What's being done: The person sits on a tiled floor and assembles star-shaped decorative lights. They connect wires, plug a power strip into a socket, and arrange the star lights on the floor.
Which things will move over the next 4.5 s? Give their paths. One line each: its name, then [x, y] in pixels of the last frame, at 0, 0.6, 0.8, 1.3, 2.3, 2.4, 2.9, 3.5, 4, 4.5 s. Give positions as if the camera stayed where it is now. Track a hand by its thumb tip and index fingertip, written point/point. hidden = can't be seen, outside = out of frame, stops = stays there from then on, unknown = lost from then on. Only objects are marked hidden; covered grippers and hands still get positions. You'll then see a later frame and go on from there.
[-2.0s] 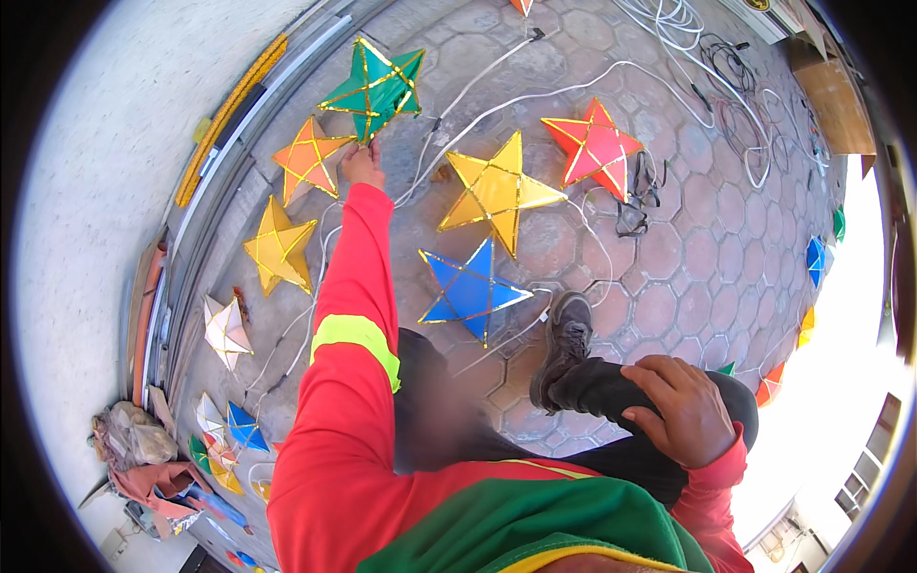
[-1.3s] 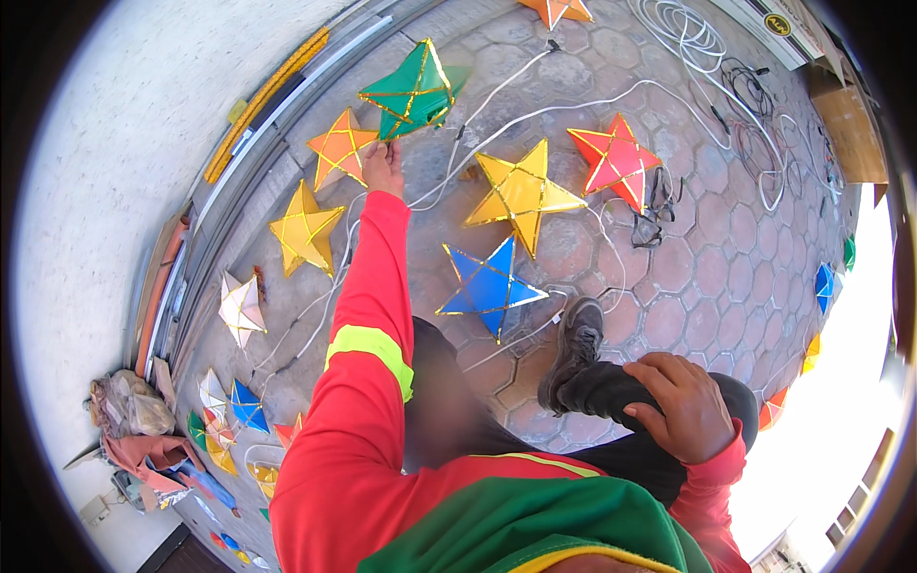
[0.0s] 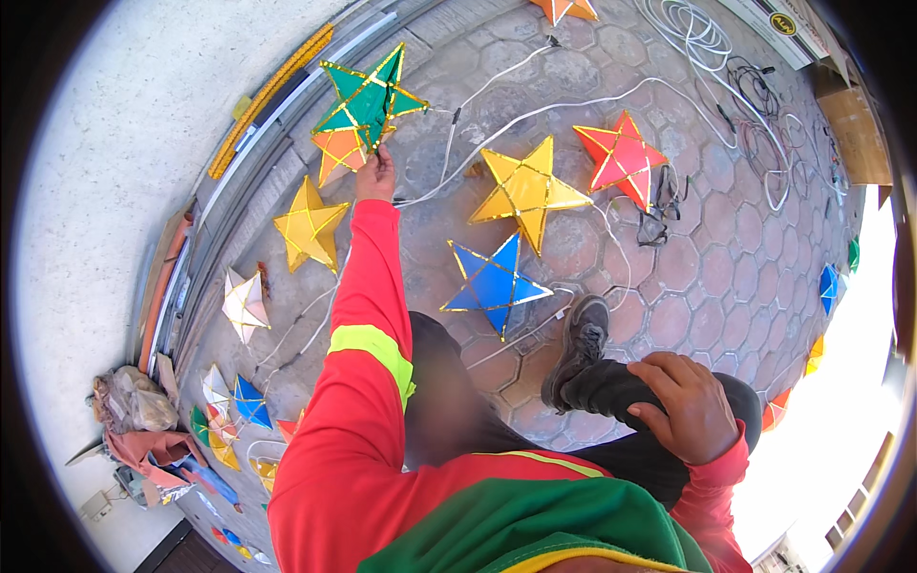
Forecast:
green star lantern: [370, 102] [393, 98] [387, 109] stops
white wire with black socket: [481, 90] [481, 90] [481, 90] [497, 93] [413, 72] [397, 80] [455, 96] stops
left hand: [372, 154]/[371, 149] [392, 150]/[389, 145] [413, 158]/[412, 152] [451, 186]/[445, 181] [348, 139]/[345, 139] [346, 147]/[343, 148] [460, 188]/[450, 163] [506, 263]/[498, 243] stops

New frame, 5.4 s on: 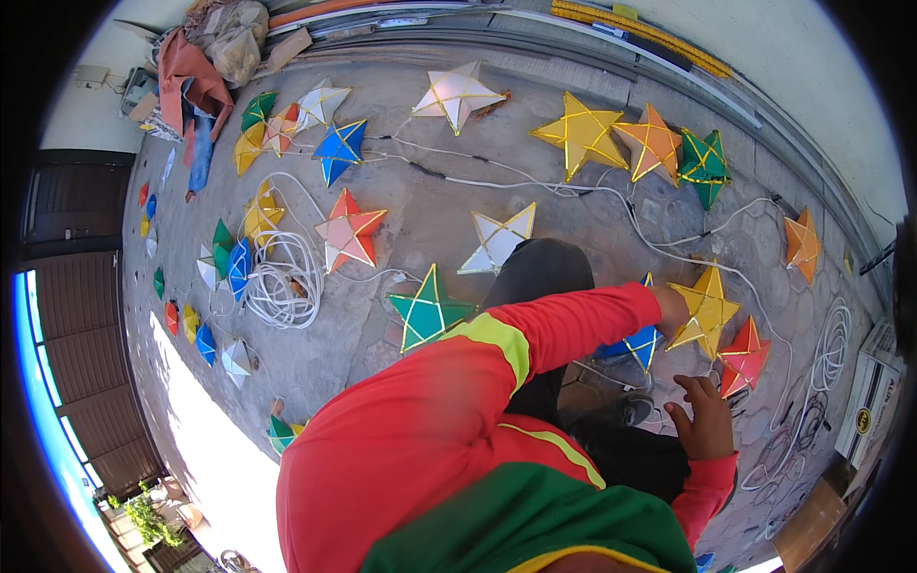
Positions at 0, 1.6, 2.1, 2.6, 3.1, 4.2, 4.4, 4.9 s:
left hand: [664, 341]/[671, 325] [670, 169]/[666, 164] [621, 52]/[607, 45] [639, 400]/[651, 378] [490, 548]/[491, 529] [768, 572]/[753, 567] outside/[779, 565] outside/[784, 559]
right hand: [672, 408]/[682, 382] [661, 471]/[682, 452] [666, 448]/[684, 429] [588, 446]/[596, 433] outside outside outside outside

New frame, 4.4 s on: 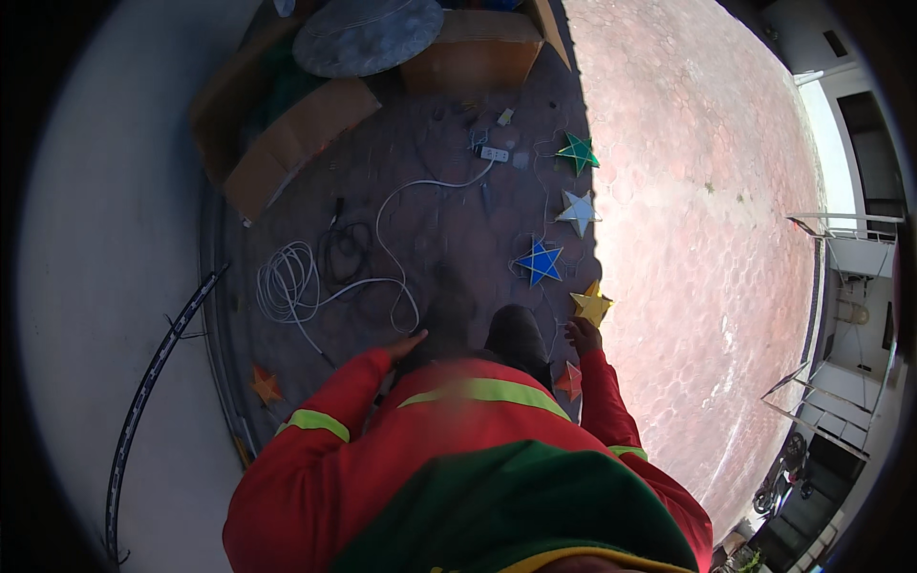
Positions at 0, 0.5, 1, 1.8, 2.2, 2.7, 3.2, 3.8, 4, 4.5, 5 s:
long coiled white cable: [288, 282] [288, 282] [288, 282] [300, 252] [277, 263] [272, 261] [280, 233] [279, 347] [274, 370] [259, 386] [260, 329]
left hand: [426, 331]/[421, 336] [448, 271]/[433, 280] [504, 259]/[467, 264] [507, 245]/[473, 249] [504, 228]/[492, 240] [461, 241]/[471, 242] [418, 275]/[413, 264] [372, 314]/[360, 307] [373, 312]/[350, 299] [376, 397]/[366, 395] [377, 430]/[376, 434]
right hand: [569, 325]/[568, 320] [541, 183]/[539, 184] [508, 190]/[506, 186] [499, 173]/[503, 177] [462, 146]/[464, 149] [458, 186]/[460, 190] outside/[512, 13] [304, 134]/[322, 139] [293, 271]/[305, 274] [160, 327]/[153, 313] [241, 316]/[242, 314]

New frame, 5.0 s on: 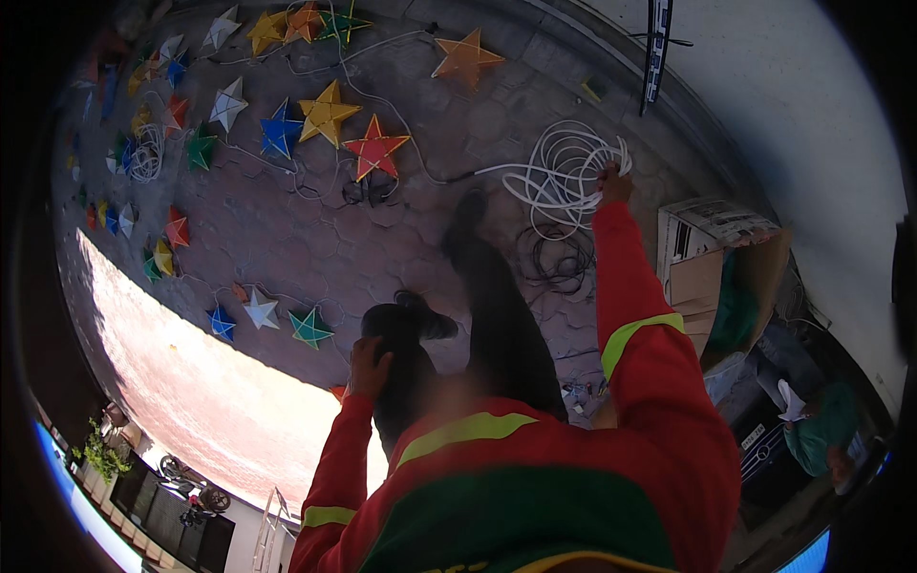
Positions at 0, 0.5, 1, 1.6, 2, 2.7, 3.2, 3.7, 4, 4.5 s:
long coiled white cable: [570, 172] [577, 181] [571, 181] [568, 184] [566, 104] outside outside outside hidden hidden
left hand: [391, 357]/[379, 339] [380, 305]/[363, 287] [364, 286]/[347, 278] [381, 295]/[372, 271] [364, 283]/[360, 270] [296, 326]/[304, 328] [257, 130]/[258, 130] [321, 214]/[329, 218] [363, 231]/[366, 230] [475, 330]/[480, 327]
right hand: [607, 164]/[606, 164] [544, 184]/[565, 173] [525, 179]/[543, 179] [581, 183]/[586, 185] [611, 87]/[600, 97] unknown

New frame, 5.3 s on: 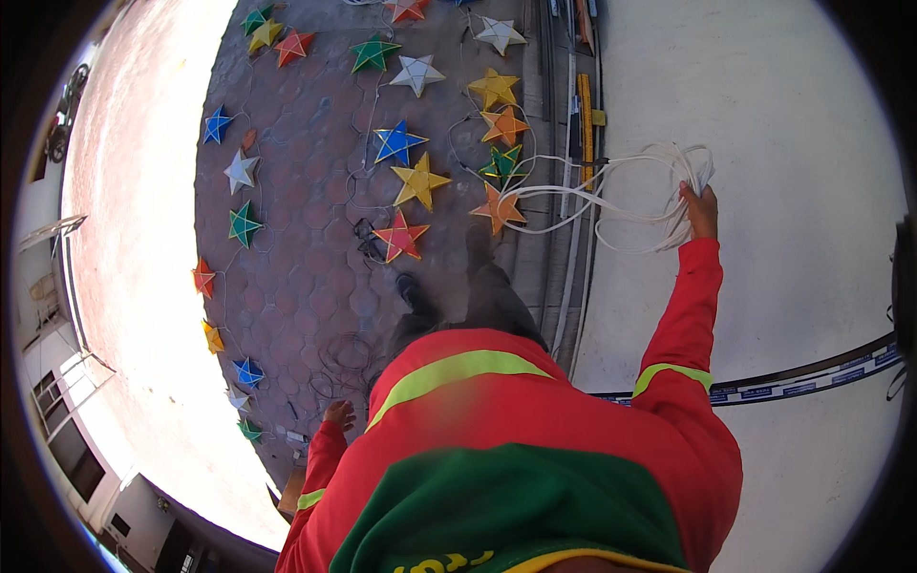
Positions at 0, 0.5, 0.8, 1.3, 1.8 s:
long coiled white cable: [638, 198] [561, 187] [561, 187] [561, 187] hidden
left hand: [347, 396]/[347, 395] [369, 344]/[363, 337] [399, 369]/[394, 365] [429, 413]/[429, 408] [433, 441]/[434, 437]
right hand: [680, 182]/[685, 188] [626, 201]/[638, 188] [577, 232]/[576, 227] [542, 182]/[540, 174] [498, 239]/[487, 236]

